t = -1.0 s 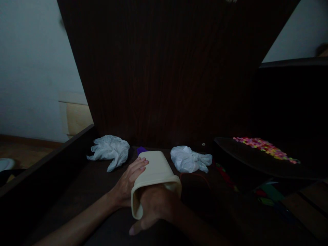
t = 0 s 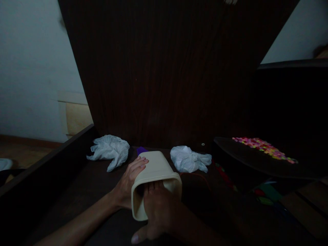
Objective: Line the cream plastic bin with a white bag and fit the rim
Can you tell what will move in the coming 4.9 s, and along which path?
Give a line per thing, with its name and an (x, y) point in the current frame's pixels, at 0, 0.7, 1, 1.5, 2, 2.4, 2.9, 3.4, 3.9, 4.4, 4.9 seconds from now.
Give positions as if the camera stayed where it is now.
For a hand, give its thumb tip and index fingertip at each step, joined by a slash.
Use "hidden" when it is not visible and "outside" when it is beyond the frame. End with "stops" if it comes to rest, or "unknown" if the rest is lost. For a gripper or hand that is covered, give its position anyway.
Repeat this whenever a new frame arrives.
cream plastic bin: (156, 182) (153, 177) (150, 176) (157, 179) (156, 179) (154, 176) (158, 163) (156, 172) (154, 174) (157, 179) (157, 179)
purple cloth: (144, 194) (144, 194) (152, 191) (156, 183) (156, 185) (148, 190) (149, 172) (138, 180) (145, 190) (148, 189) (152, 189)
left hand: (149, 204)/(145, 168) (145, 197)/(140, 162) (146, 198)/(140, 160) (152, 199)/(146, 166) (150, 198)/(145, 167) (147, 200)/(143, 156) (147, 177)/(141, 152) (145, 178)/(138, 160) (148, 187)/(139, 159) (151, 195)/(144, 168) (151, 196)/(144, 167)
right hand: (133, 237)/(140, 181) (143, 210)/(141, 194) (144, 212)/(150, 190) (127, 235)/(145, 179) outside/(132, 185) outside/(140, 189) (144, 181)/(147, 174) (125, 192)/(134, 179) (121, 225)/(137, 205) (119, 229)/(138, 176) outside/(144, 200)

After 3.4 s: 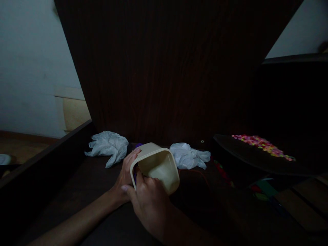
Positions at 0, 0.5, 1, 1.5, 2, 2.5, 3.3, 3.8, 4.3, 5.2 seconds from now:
cream plastic bin: (154, 168) (153, 170) (156, 175) (156, 175) (158, 176) (154, 173) (156, 173) (156, 176) (151, 173) (155, 178)
purple cloth: (136, 176) (143, 186) (147, 185) (150, 185) (152, 181) (153, 176) (156, 185) (159, 179) (147, 193) (153, 181)
left hand: (143, 175)/(137, 156) (146, 183)/(138, 155) (149, 191)/(142, 164) (150, 192)/(143, 163) (152, 193)/(146, 165) (148, 185)/(139, 159) (151, 192)/(143, 159) (151, 192)/(145, 166) (143, 190)/(137, 160) (148, 192)/(143, 165)
right hand: (124, 188)/(132, 175) (120, 220)/(135, 200) (117, 223)/(137, 172) (134, 244)/(143, 195) (128, 234)/(142, 175) outside/(134, 176) (140, 215)/(145, 190) (126, 231)/(136, 177) (139, 212)/(137, 194) (140, 201)/(139, 184)

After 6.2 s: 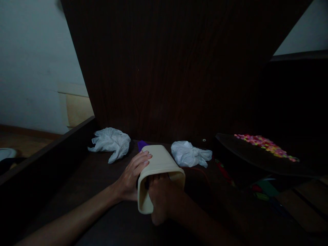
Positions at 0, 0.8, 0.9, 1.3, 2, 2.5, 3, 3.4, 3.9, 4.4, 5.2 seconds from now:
cream plastic bin: (160, 175) (154, 174) (156, 178) (155, 177) (147, 173) (151, 192) (149, 192) (149, 192) (149, 192) (152, 187) (158, 185)
purple cloth: (158, 180) (159, 178) (157, 178) (161, 187) (188, 173) (148, 146) (139, 149) (133, 153) stops
white plastic bag: (111, 142) (111, 142) (111, 142) (111, 142) (111, 142) (111, 142) (111, 142) (111, 142) (113, 143) (144, 130) (163, 111)
left hand: (153, 195)/(149, 163) (149, 195)/(143, 150) (147, 201)/(143, 153) (148, 193)/(144, 151) (146, 202)/(145, 150) (146, 228)/(147, 162) (146, 228)/(145, 160) (146, 227)/(146, 160) (144, 229)/(147, 163) (149, 218)/(144, 157) (133, 148)/(130, 130)
right hand: (155, 218)/(146, 181) (152, 195)/(150, 187) (145, 197)/(145, 185) (159, 196)/(157, 204) (190, 161)/(180, 162) (153, 146)/(154, 148) (144, 143)/(145, 141) (130, 153)/(129, 152) (123, 147)/(125, 147) (161, 117)/(152, 107) (187, 84)/(178, 56)

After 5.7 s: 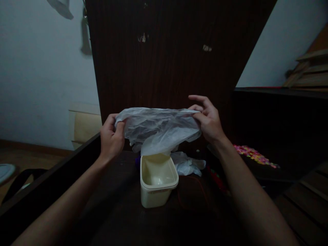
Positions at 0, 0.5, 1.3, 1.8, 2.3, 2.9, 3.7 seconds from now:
white plastic bag: (158, 128) (146, 135) (139, 153) (144, 188) (144, 196) (150, 193) (154, 185)
left hand: (124, 120)/(125, 121) (118, 109)/(118, 118) (118, 162)/(100, 165) unknown
right hand: (189, 115)/(187, 100) (181, 139)/(180, 139) (184, 171)/(189, 171) (159, 165)/(154, 164) (151, 187)/(150, 184) (135, 184)/(137, 182) (172, 150)/(170, 153)

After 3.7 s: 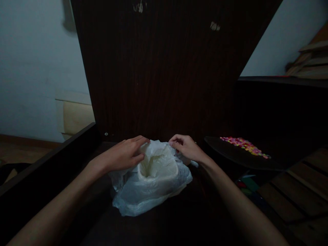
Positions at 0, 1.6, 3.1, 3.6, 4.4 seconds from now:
white plastic bag: (152, 178) (152, 177) (157, 182) (156, 183) (155, 176)
left hand: (143, 154)/(151, 146) (137, 142)/(140, 141) unknown
right hand: (170, 143)/(168, 146) (169, 140)/(171, 144) (171, 164)/(167, 151) (170, 165)/(169, 159) (179, 152)/(171, 151)

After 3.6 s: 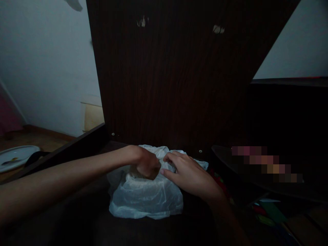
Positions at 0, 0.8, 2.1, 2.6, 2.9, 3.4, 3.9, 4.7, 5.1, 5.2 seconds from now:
cream plastic bin: (147, 183) (148, 174) (144, 183) (146, 182) (146, 183) (149, 183) (149, 181) (149, 170) (151, 176) (151, 176)
white plastic bag: (147, 187) (147, 179) (140, 188) (141, 188) (140, 185) (143, 185) (142, 182) (135, 177) (140, 179) (142, 181)
left hand: (152, 176)/(151, 177) (145, 141)/(142, 146) (143, 152)/(149, 149) (144, 152)/(151, 155) (145, 153)/(152, 156) (146, 152)/(152, 154) (145, 156)/(152, 156) (148, 151)/(151, 153) stops
right hand: (163, 170)/(163, 164) (174, 158)/(167, 156) (146, 170)/(144, 167) unknown

